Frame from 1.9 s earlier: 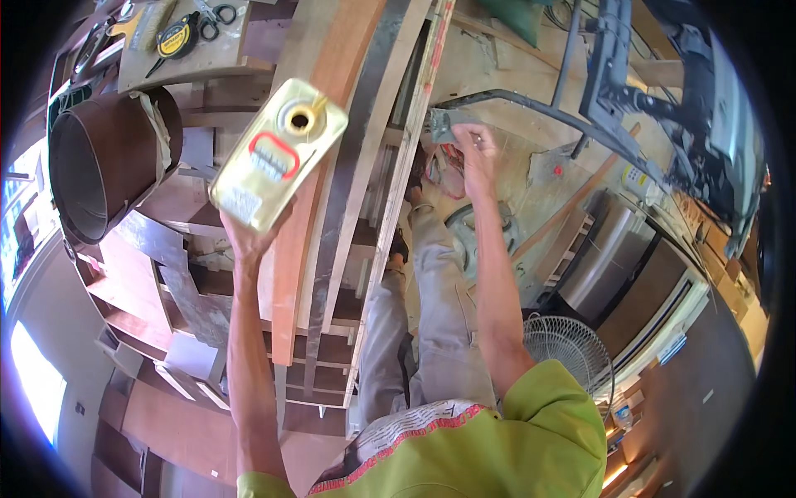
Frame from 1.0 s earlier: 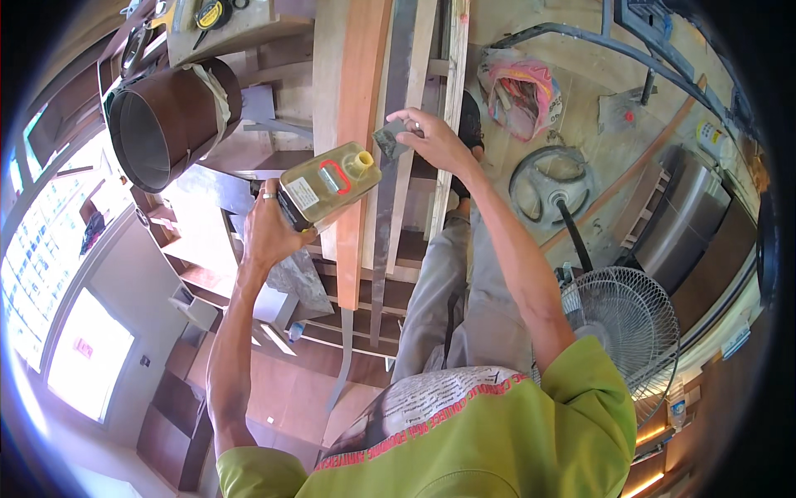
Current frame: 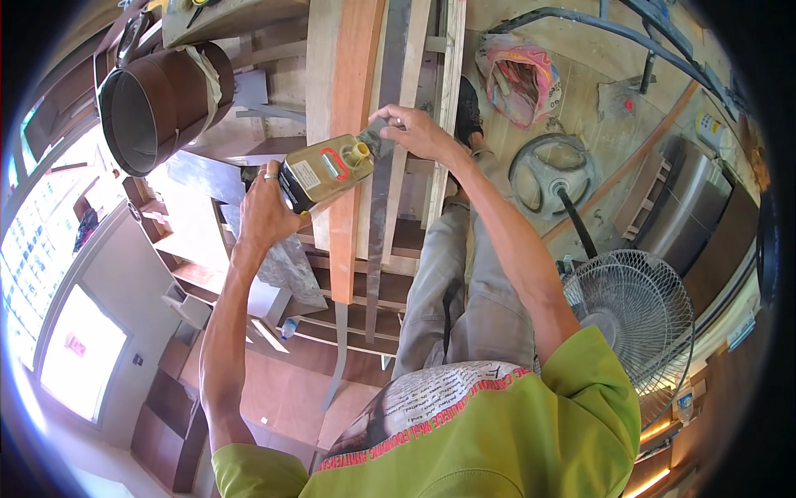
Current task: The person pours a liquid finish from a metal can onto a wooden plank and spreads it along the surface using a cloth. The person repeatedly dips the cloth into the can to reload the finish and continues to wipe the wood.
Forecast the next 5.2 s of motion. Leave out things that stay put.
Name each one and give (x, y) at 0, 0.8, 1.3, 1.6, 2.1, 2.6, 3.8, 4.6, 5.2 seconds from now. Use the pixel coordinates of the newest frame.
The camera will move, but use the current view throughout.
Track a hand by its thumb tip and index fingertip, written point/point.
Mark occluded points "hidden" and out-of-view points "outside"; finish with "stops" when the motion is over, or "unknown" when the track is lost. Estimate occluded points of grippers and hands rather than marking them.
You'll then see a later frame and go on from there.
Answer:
gold metal can with red handle: (325, 173) (328, 180) (329, 175) (326, 158) (337, 107) (296, 98) (297, 133) (302, 136) (307, 143)
small flat gray spreader: (376, 137) (381, 143) (381, 140) (380, 120) (410, 67) (467, 30) (469, 10) (487, 10) (475, 6)
left hand: (304, 213)/(280, 171) (304, 220)/(284, 174) (305, 215)/(285, 170) (306, 202)/(278, 159) (323, 149)/(287, 111) (306, 145)/(277, 125) (319, 172)/(297, 159) (325, 173)/(305, 160) (329, 183)/(310, 164)
right hand: (385, 135)/(374, 122) (385, 141)/(375, 131) (387, 137)/(376, 128) (392, 114)/(379, 104) (419, 60)/(404, 48) (483, 26)/(482, 24) (476, 9)/(479, 11) (491, 10)/(498, 10) (482, 4)/(489, 5)

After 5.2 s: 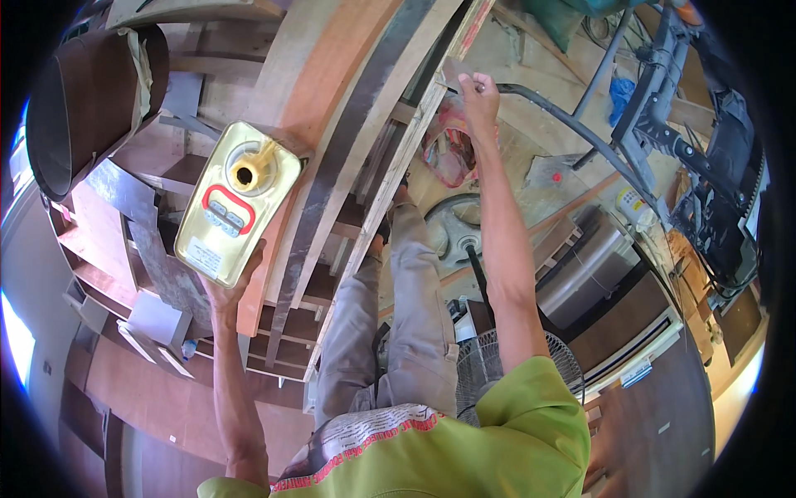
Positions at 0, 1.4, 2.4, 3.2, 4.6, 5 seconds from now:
gold metal can with red handle: (239, 203) (245, 208) (247, 208) (249, 213) (254, 219) (255, 222)
small flat gray spreader: (455, 73) (471, 80) (453, 91) (446, 105) (434, 117) (429, 116)
left hand: (259, 253)/(240, 230) (254, 251)/(242, 238) (254, 252)/(239, 239) (254, 255)/(240, 243) (262, 260)/(244, 245) (261, 260)/(247, 248)
right hand: (463, 75)/(469, 76) (475, 82)/(481, 83) (460, 85)/(466, 86) (454, 106)/(457, 106) (443, 119)/(447, 121) (440, 118)/(444, 120)

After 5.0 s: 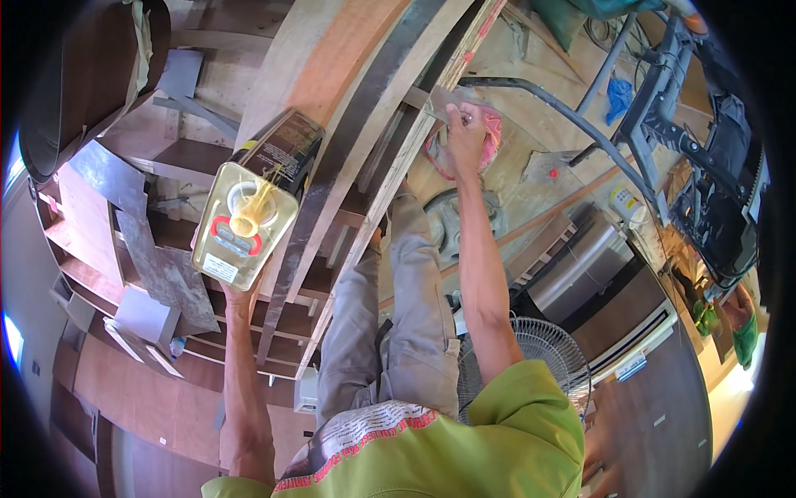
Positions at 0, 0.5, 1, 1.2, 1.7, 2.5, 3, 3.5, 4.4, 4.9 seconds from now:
small flat gray spreader: (442, 103) (453, 114) (436, 114) (442, 115) (457, 120) (433, 131) (449, 131) (427, 142) (442, 139) (423, 157)
right hand: (453, 106)/(456, 108) (462, 117)/(464, 120) (446, 119)/(448, 121) (448, 120)/(450, 123) (462, 125)/(466, 128) (439, 135)/(442, 137) (458, 134)/(460, 139) (435, 147)/(437, 149) (449, 144)/(452, 147) (431, 160)/(433, 161)

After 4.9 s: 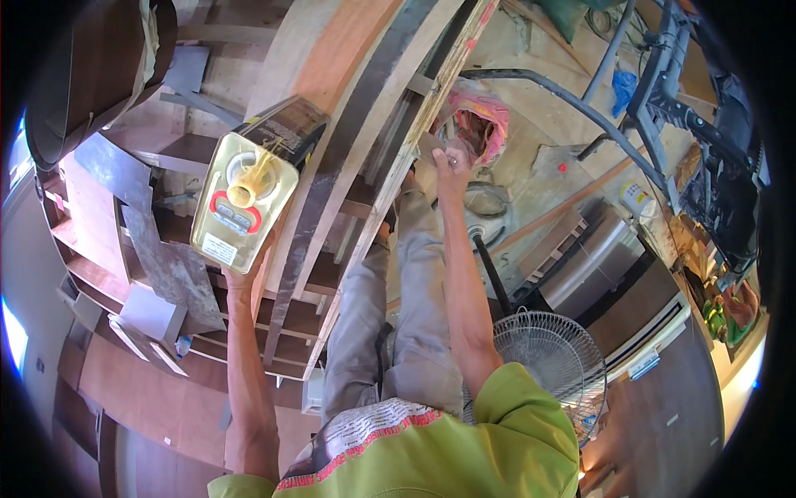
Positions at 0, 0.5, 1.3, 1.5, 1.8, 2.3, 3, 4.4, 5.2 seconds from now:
gold metal can with red handle: (254, 189) (253, 187) (254, 190) (255, 194) (254, 199) (255, 206) (266, 181) (265, 240) (263, 248)
small flat gray spreader: (429, 147) (442, 136) (456, 99) (469, 89) (465, 79) (492, 85) (431, 167) (329, 211) (322, 215)
left hand: (264, 232)/(257, 222) (266, 230)/(259, 223) (265, 234)/(255, 224) (265, 238)/(251, 222) (264, 253)/(248, 232) (258, 253)/(246, 236) (249, 238)/(208, 188) (233, 281)/(214, 225) (235, 286)/(215, 236)
right hand: (437, 150)/(439, 151) (447, 140)/(453, 142) (462, 103)/(466, 104) (474, 92)/(479, 94) (472, 79)/(477, 81) (500, 88)/(505, 90) (441, 175)/(450, 159) (342, 210)/(336, 191) (333, 215)/(325, 197)

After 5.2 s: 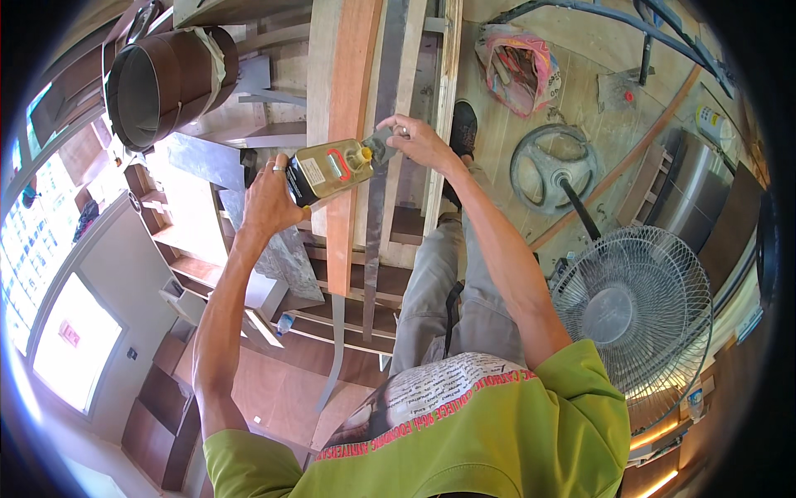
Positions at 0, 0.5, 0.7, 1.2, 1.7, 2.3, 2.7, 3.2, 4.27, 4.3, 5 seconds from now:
gold metal can with red handle: (328, 172) (332, 176) (334, 178) (337, 165) (318, 152) (302, 135) (304, 155) (310, 174) (334, 183) stops
small flat gray spreader: (381, 144) (383, 148) (385, 149) (395, 129) (421, 144) (464, 95) (464, 88) (478, 89) (474, 83) stops
left hand: (305, 206)/(286, 164) (308, 211)/(291, 167) (308, 212)/(290, 169) (317, 204)/(291, 166) (314, 194)/(281, 167) (318, 173)/(291, 155) (321, 193)/(300, 180) (330, 208)/(316, 197) (349, 220)/(320, 202) stops
right hand: (390, 142)/(382, 129) (393, 144)/(383, 133) (394, 145)/(384, 134) (405, 125)/(392, 111) (435, 138)/(433, 130) (474, 90)/(471, 86) (466, 90)/(471, 84) (481, 93)/(487, 89) (476, 84)/(483, 81) (477, 84)/(484, 81) (475, 68)/(481, 66)

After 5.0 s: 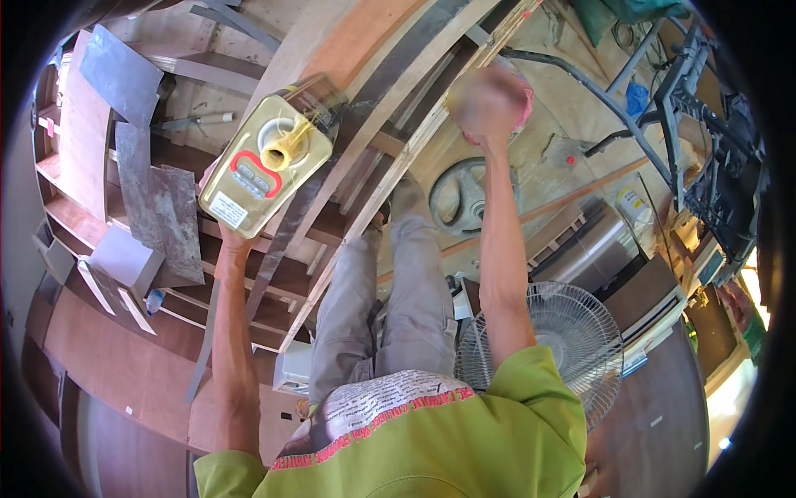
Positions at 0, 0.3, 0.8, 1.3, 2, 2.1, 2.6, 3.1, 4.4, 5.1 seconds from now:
small flat gray spreader: (463, 100) (463, 101) (467, 105) (451, 109) (452, 116) (443, 118) (447, 123) (460, 125) (446, 139) (431, 146)
right hand: (479, 91)/(483, 91) (480, 91)/(485, 89) (473, 103)/(480, 103) (456, 111)/(464, 111) (457, 123)/(464, 121) (449, 124)/(455, 122) (450, 127)/(457, 125) (462, 129)/(470, 131) (447, 147)/(455, 147) (434, 149)/(441, 147)

